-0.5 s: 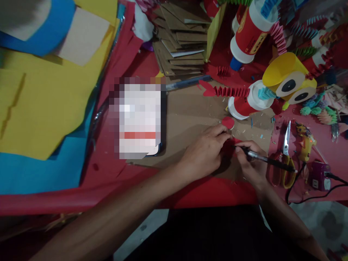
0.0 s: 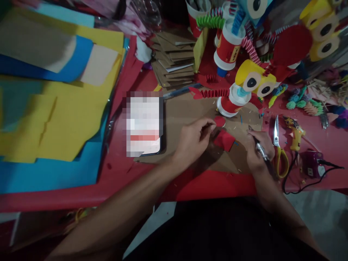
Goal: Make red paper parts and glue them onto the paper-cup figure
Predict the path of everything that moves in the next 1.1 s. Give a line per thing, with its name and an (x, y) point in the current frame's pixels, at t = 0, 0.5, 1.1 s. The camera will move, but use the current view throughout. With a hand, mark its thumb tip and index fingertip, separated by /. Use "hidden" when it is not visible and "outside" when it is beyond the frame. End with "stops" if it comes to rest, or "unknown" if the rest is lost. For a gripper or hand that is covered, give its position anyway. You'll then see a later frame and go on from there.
black marker pen: (262, 152) (253, 140) (262, 149)
small red paper piece: (224, 140) (224, 146) (225, 175)
left hand: (213, 127)/(216, 128) (217, 145)/(219, 141) (226, 171)/(221, 168)
right hand: (248, 137)/(243, 135) (255, 138)/(245, 122) (231, 175)/(226, 172)

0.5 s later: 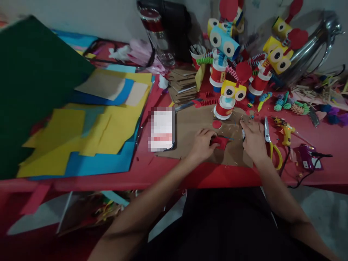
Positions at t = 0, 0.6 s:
small red paper piece: (220, 142) (218, 160)
left hand: (215, 143)/(216, 140) (219, 157)/(216, 157)
right hand: (246, 135)/(236, 122) (223, 160)/(221, 161)

